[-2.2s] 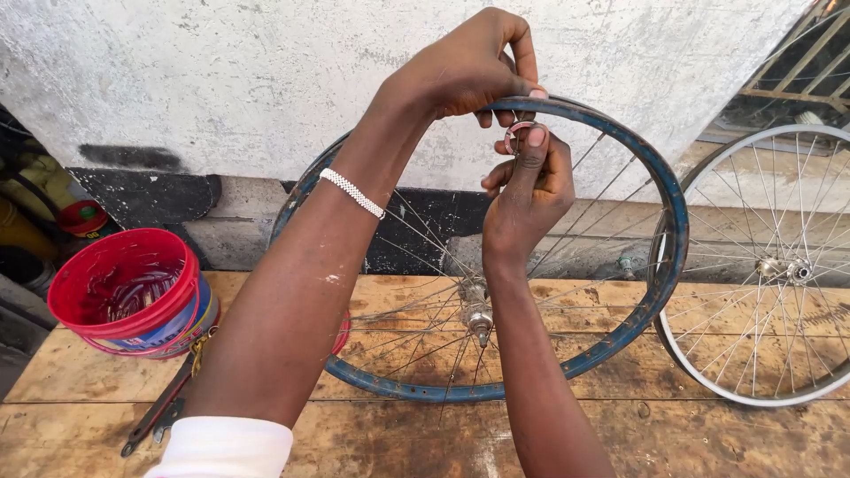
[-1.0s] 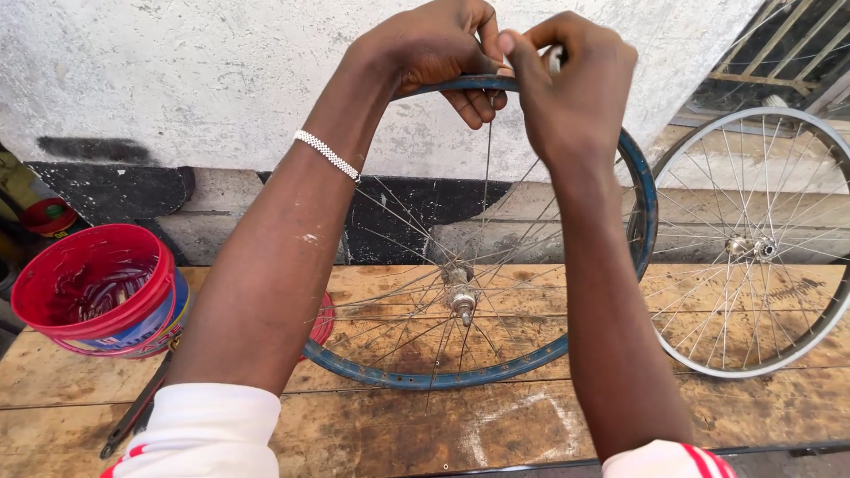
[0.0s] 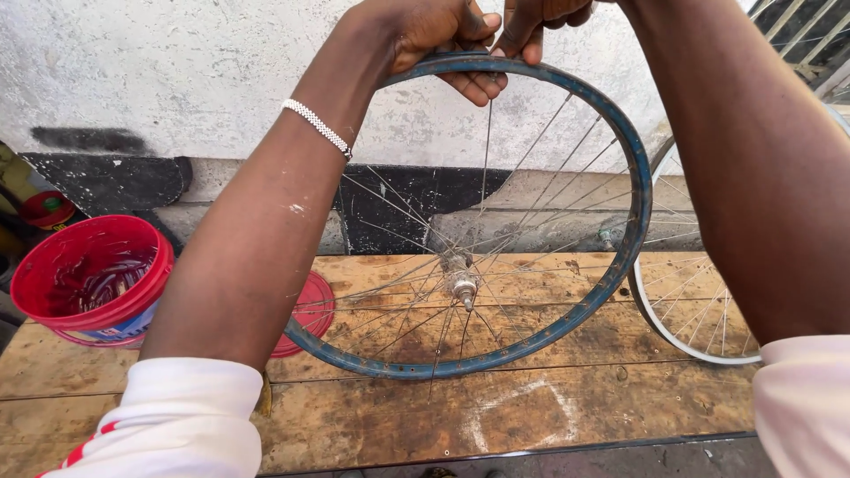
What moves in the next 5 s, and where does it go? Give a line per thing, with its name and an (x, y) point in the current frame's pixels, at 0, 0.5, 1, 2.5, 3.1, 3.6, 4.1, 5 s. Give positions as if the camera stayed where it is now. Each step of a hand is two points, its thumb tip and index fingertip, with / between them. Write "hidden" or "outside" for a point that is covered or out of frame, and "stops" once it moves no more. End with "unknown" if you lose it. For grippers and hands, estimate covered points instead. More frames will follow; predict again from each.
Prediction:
blue-rimmed bicycle wheel: (458, 250) (454, 248) (454, 250) (459, 262) (456, 268) (475, 278) (480, 273) (474, 271)
round silver spoke wrench: hidden hidden hidden hidden hidden (502, 175) (559, 179) (529, 115)
left hand: (495, 18)/(508, 61) (485, 22)/(508, 53) (496, 21)/(503, 54) (506, 39)/(500, 72) (455, 63)/(458, 90) (545, 75)/(503, 123) (524, 85)/(521, 106) (532, 80)/(523, 108)

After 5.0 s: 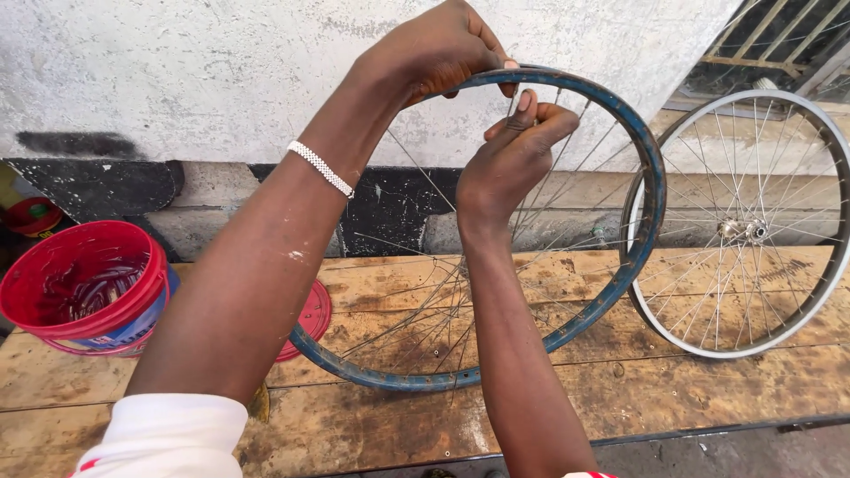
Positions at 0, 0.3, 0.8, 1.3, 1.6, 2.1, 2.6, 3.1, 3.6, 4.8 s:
blue-rimmed bicycle wheel: (467, 255) (469, 255) (476, 257) (539, 270) (537, 272) (514, 307) (521, 318) (502, 335) (479, 328) (492, 338)
round silver spoke wrench: (518, 102) (523, 118) (493, 148) hidden hidden hidden hidden hidden hidden (420, 370)
left hand: (520, 69)/(512, 96) (518, 69)/(508, 96) (490, 69)/(482, 98) (387, 209)/(407, 209) (381, 277)/(394, 264) (355, 327)/(366, 314) (359, 342)/(372, 330) (332, 361)/(346, 345) (343, 327)/(354, 318) (360, 320)/(365, 317)
right hand: (531, 100)/(527, 119) (527, 101)/(511, 112) (479, 132)/(464, 145) (432, 226)/(416, 225) (421, 269)/(409, 274) (393, 319)/(380, 321) (400, 335)/(387, 324) (387, 350)/(380, 351) (375, 324)/(370, 326) (417, 375)/(420, 372)

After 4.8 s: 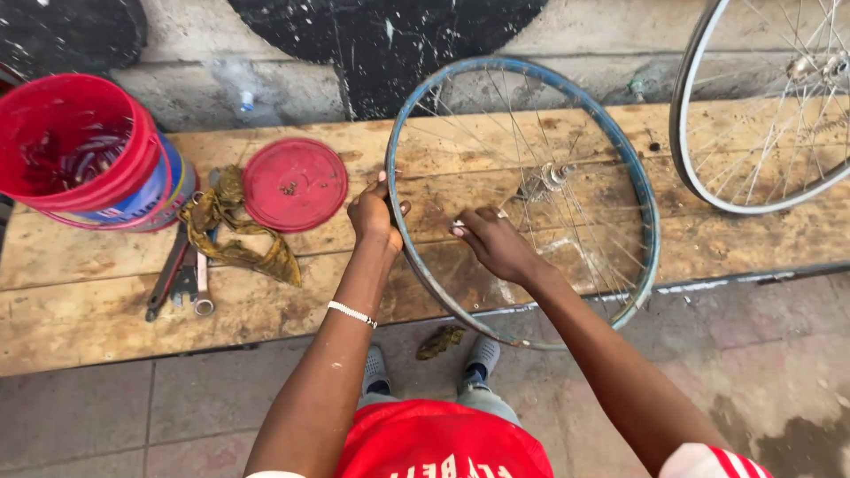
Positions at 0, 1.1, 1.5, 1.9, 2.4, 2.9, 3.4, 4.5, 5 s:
blue-rimmed bicycle wheel: (534, 191) (558, 190) stops
round silver spoke wrench: (458, 226) (437, 150) (426, 162) (426, 164) (436, 152) (451, 146) stops
left hand: (388, 177)/(393, 174) (407, 173)/(421, 167) (411, 168)/(418, 163) (410, 174)/(414, 163) (411, 171)/(416, 165) (410, 169)/(414, 167) (441, 141)/(436, 139) (435, 141)/(437, 138) (437, 148)/(437, 143)
right hand: (456, 231)/(457, 228) (433, 158)/(435, 154) (437, 162)/(428, 158) (438, 165)/(427, 158) (445, 151)/(437, 146) (455, 141)/(441, 136) (456, 140)/(446, 129) (462, 148)/(457, 126) (462, 148)/(459, 129)

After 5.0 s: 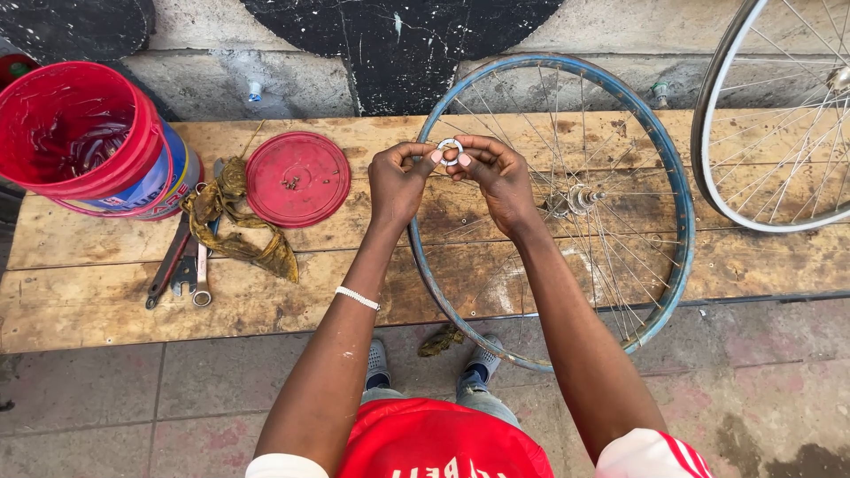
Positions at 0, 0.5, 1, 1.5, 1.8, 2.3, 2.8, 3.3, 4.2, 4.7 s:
round silver spoke wrench: (449, 151) (458, 157) (470, 164) (468, 165) (457, 155) (473, 159) (455, 158) (439, 168) (434, 174) (434, 173)
left hand: (435, 157)/(436, 152) (451, 160)/(450, 152) (452, 162)/(453, 158) (457, 161)/(458, 157) (453, 159)/(449, 151) (430, 173)/(428, 157) (424, 170)/(421, 162) (425, 167)/(422, 158) (427, 156)/(425, 183) (418, 157)/(413, 161)
right hand: (460, 158)/(458, 138) (459, 158)/(464, 144) (467, 158)/(473, 146) (466, 159)/(471, 143) (474, 159)/(472, 149) (482, 155)/(466, 142) (459, 165)/(449, 155) (441, 175)/(436, 166) (431, 191)/(433, 159) (436, 168)/(438, 158)

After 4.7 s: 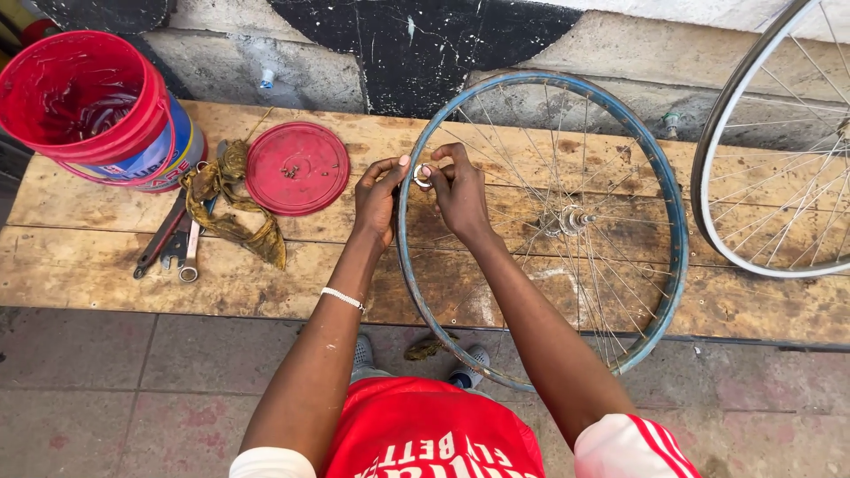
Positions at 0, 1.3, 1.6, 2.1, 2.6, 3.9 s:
left hand: (409, 157)/(405, 161) (410, 162)/(415, 175) (415, 160)/(416, 181) (417, 161)/(420, 170) (411, 164)/(413, 176) (414, 166)/(409, 177)
right hand: (426, 170)/(430, 161) (426, 182)/(424, 172) (422, 192)/(430, 168) (428, 163)/(422, 180) (422, 189)/(427, 170) (425, 179)/(418, 183)

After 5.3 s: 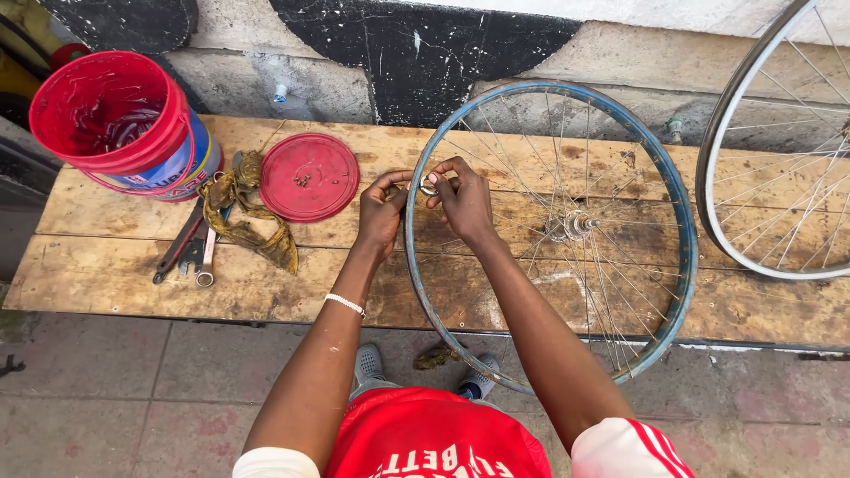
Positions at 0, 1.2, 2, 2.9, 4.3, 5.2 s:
round silver spoke wrench: (429, 185) (430, 186) (427, 180) (430, 181) (431, 176) (442, 153)
left hand: (409, 187)/(411, 174) (414, 180)/(414, 192) (412, 171)/(410, 184) (416, 174)/(418, 179) (416, 170)/(418, 164) (406, 164)/(422, 174)
right hand: (432, 179)/(430, 175) (431, 203)/(435, 177) (433, 176)/(435, 168) (435, 178)/(429, 174) (433, 179)/(428, 170) (442, 157)/(446, 153)

